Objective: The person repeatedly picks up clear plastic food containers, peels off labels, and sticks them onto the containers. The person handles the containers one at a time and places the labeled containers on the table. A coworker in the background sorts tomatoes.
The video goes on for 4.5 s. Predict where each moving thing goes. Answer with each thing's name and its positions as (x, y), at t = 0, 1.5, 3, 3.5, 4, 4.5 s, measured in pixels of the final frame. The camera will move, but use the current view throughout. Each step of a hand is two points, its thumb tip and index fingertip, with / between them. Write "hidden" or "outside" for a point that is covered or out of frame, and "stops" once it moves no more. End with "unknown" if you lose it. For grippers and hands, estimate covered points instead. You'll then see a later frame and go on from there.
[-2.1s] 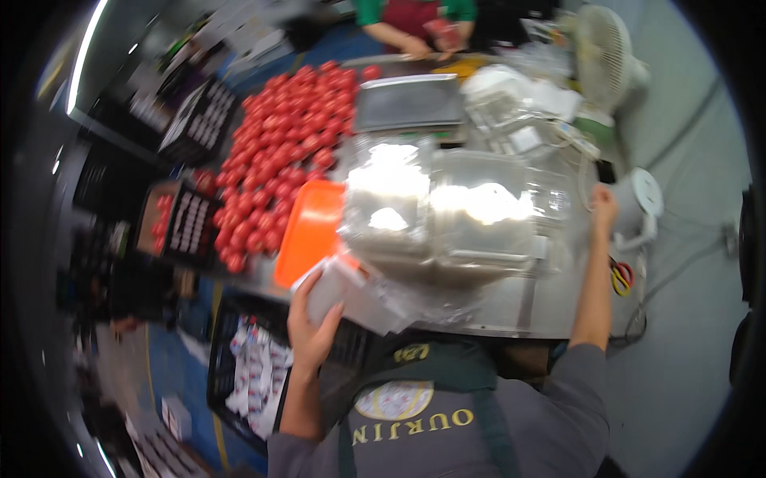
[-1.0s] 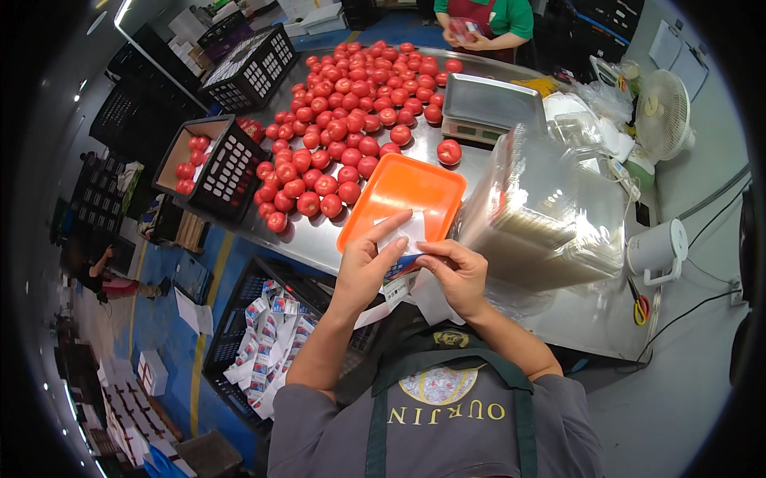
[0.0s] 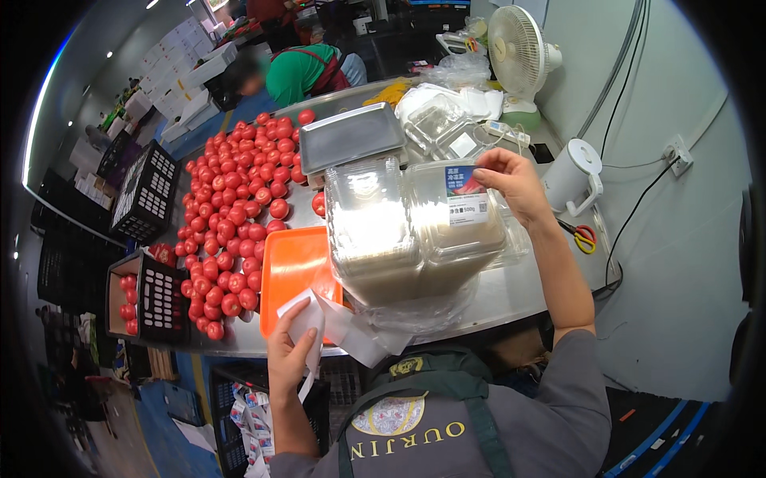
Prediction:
long label strip with white backing: (314, 320) (326, 320) (285, 304) (304, 289) (293, 299) (295, 294)
clear plastic clamshell container: (409, 209) (407, 178) hidden hidden hidden (480, 231)
blue and white product label: hidden hidden hidden hidden (298, 307) (316, 322)
left hand: (314, 331)/(306, 301) (331, 334)/(330, 318) (275, 307)/(263, 282) (295, 297)/(293, 272) (276, 281)/(297, 262) (275, 267)/(293, 254)
right hand: (478, 173)/(477, 164) (453, 191)/(446, 189) (332, 307)/(325, 291) (348, 281)/(343, 260) (318, 299)/(314, 281) (315, 327)/(312, 326)

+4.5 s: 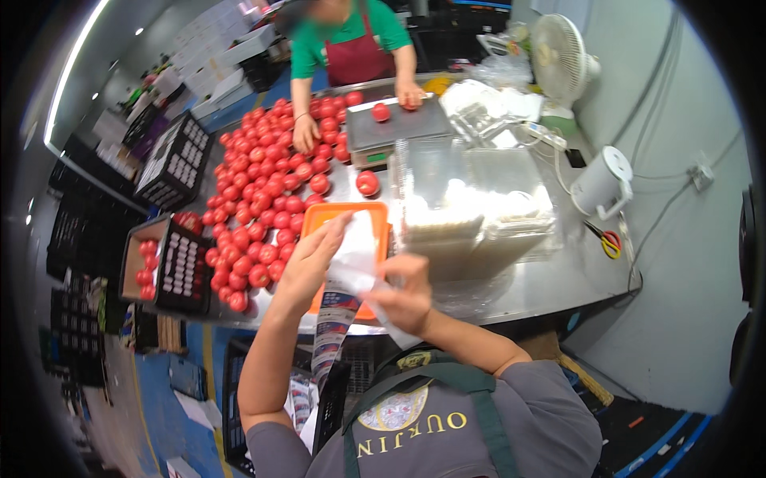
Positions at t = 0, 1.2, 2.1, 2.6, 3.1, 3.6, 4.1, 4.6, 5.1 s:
long label strip with white backing: (352, 257) (384, 277) (390, 277) (386, 289) (362, 276) (321, 273) (331, 280) (371, 277) (377, 277)
clear plastic clamshell container: (470, 188) (470, 188) (480, 152) (524, 212) hidden hidden hidden hidden hidden
blue and white product label: (371, 287) (508, 182) (535, 150) (527, 231) hidden hidden hidden hidden hidden
blue and white product label: hidden hidden hidden hidden hidden (337, 303) (355, 346) (518, 181) (509, 186)
left hand: (337, 225)/(352, 216) (387, 309)/(393, 284) (399, 304)/(401, 286) (387, 313)/(384, 292) (364, 279)/(342, 246) (320, 286)/(325, 264) (307, 258)/(312, 239) (381, 295)/(373, 260) (388, 297)/(380, 264)
right hand: (368, 293)/(368, 290) (510, 182)/(517, 158) (518, 173)/(512, 167) (548, 191)/(545, 193) (449, 306)/(450, 287) (355, 297)/(348, 285) (398, 365)/(391, 365) (527, 160)/(527, 156) (511, 182)/(517, 167)

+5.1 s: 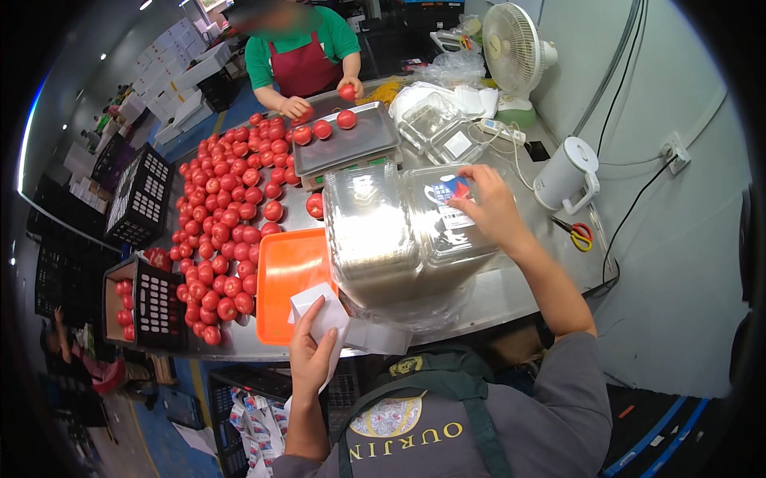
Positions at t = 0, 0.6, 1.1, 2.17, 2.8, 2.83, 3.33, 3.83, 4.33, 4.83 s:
long label strip with white backing: (322, 313) (328, 320) (330, 326) (291, 323) (285, 335) (283, 335) (292, 321) (312, 325) (313, 325) (319, 321)
clear plastic clamshell container: (409, 215) (404, 217) (540, 123) hidden hidden hidden hidden hidden hidden hidden
blue and white product label: (452, 203) (452, 203) (532, 166) hidden hidden hidden hidden hidden hidden hidden
blue and white product label: hidden hidden hidden (312, 363) (309, 356) (300, 360) (457, 212) (455, 203) (458, 194) (463, 202)
left hand: (335, 332)/(324, 300) (343, 334)/(341, 313) (339, 338)/(332, 317) (293, 330)/(266, 289) (273, 326)/(266, 298) (276, 326)/(265, 297) (302, 335)/(286, 307) (326, 338)/(313, 310) (329, 338)/(322, 319) (337, 341)/(334, 328)
right hand: (454, 199)/(460, 180) (390, 271)/(383, 244) (559, 111)/(556, 105) (335, 354)/(322, 338) (319, 348)/(312, 348) (321, 356)/(315, 356) (469, 193)/(467, 188) (461, 186)/(460, 177) (449, 199)/(450, 164) (405, 259)/(399, 250)

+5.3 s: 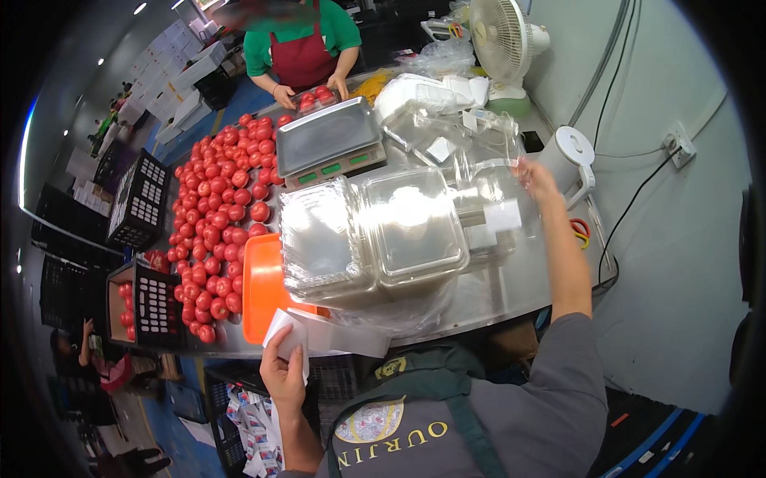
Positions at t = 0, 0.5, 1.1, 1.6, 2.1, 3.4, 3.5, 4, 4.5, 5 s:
long label strip with white backing: (293, 335) (264, 335) (236, 336) (240, 331) (263, 340) (293, 340) (297, 339) (293, 337) (292, 334) (275, 326)
clear plastic clamshell container: (493, 179) (471, 182) hidden hidden hidden hidden hidden hidden hidden hidden
clear plastic clamshell container: (367, 231) (367, 231) (367, 231) (367, 231) (367, 231) (367, 231) (364, 228) (493, 118) (481, 208) hidden
blue and white product label: hidden hidden (236, 354) (238, 355) (392, 257) (404, 210) (403, 214) (487, 165) (483, 231) hidden
left hand: (299, 348)/(288, 326) (272, 344)/(242, 308) (222, 340)/(227, 317) (223, 327)/(234, 306) (252, 345)/(235, 312) (289, 353)/(281, 331) (295, 353)/(290, 333) (309, 349)/(281, 322) (284, 346)/(268, 323) (267, 331)/(250, 303)
right hand: (522, 158)/(517, 158) (508, 168)/(501, 163) (260, 346)/(249, 326) (266, 342)/(257, 341) (421, 231)/(419, 224) (352, 276)/(342, 234) (346, 280)/(337, 251) (514, 111)/(511, 107) (507, 182)/(506, 185) (314, 344)/(298, 318)

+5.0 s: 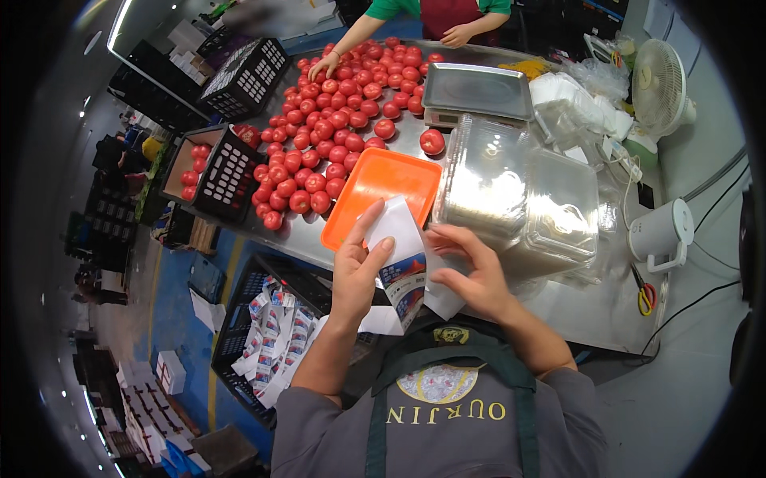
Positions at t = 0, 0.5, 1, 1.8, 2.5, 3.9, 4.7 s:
long label strip with white backing: (397, 239) (369, 233) (360, 241) (388, 254) (402, 261) (350, 242) (359, 249)
blue and white product label: (403, 270) (370, 265) (536, 258) (567, 199) (572, 196) hidden hidden
left hand: (389, 241)/(378, 204) (359, 237)/(355, 202) (352, 238)/(329, 193) (382, 256)/(360, 210) (402, 269)/(403, 246) (336, 246)/(335, 211) (342, 241)/(347, 213)
right hand: (434, 275)/(434, 242) (395, 265)/(389, 256) (567, 236)/(564, 239) (569, 196)/(580, 178) (492, 223)/(499, 201) (388, 271)/(380, 243) (381, 290)/(374, 287)

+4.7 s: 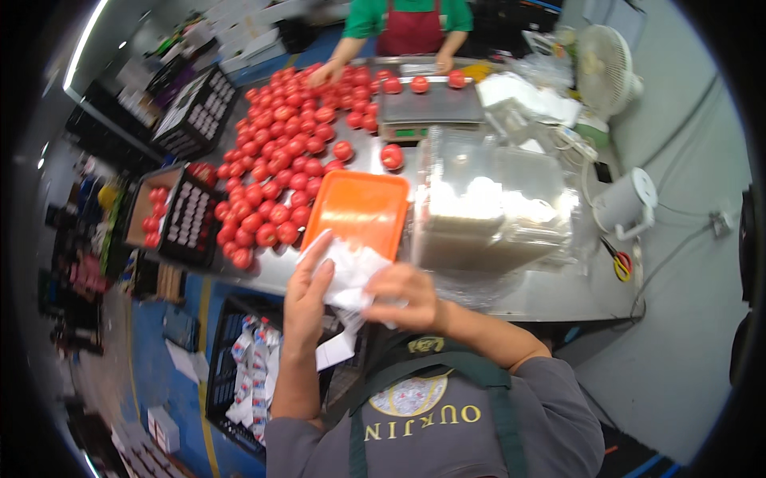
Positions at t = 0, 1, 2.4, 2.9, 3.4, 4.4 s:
long label strip with white backing: (348, 270) (377, 278) (386, 270) (365, 265) (347, 264) (362, 268)
clear plastic clamshell container: (497, 179) (497, 179) (584, 186) (575, 189) hidden hidden
blue and white product label: (365, 299) (537, 189) (579, 218) (564, 236) hidden hidden
blue and white product label: hidden hidden hidden hidden (362, 297) (553, 187)
left hand: (331, 264)/(330, 236) (378, 281)/(372, 253) (384, 280)/(378, 255) (374, 276)/(345, 240) (355, 272)/(329, 231) (354, 270)/(358, 255)
right hand: (380, 307)/(374, 305) (545, 177)/(548, 170) (613, 171)/(606, 171) (606, 176)/(602, 174) (382, 286)/(370, 268) (566, 169)/(565, 163)

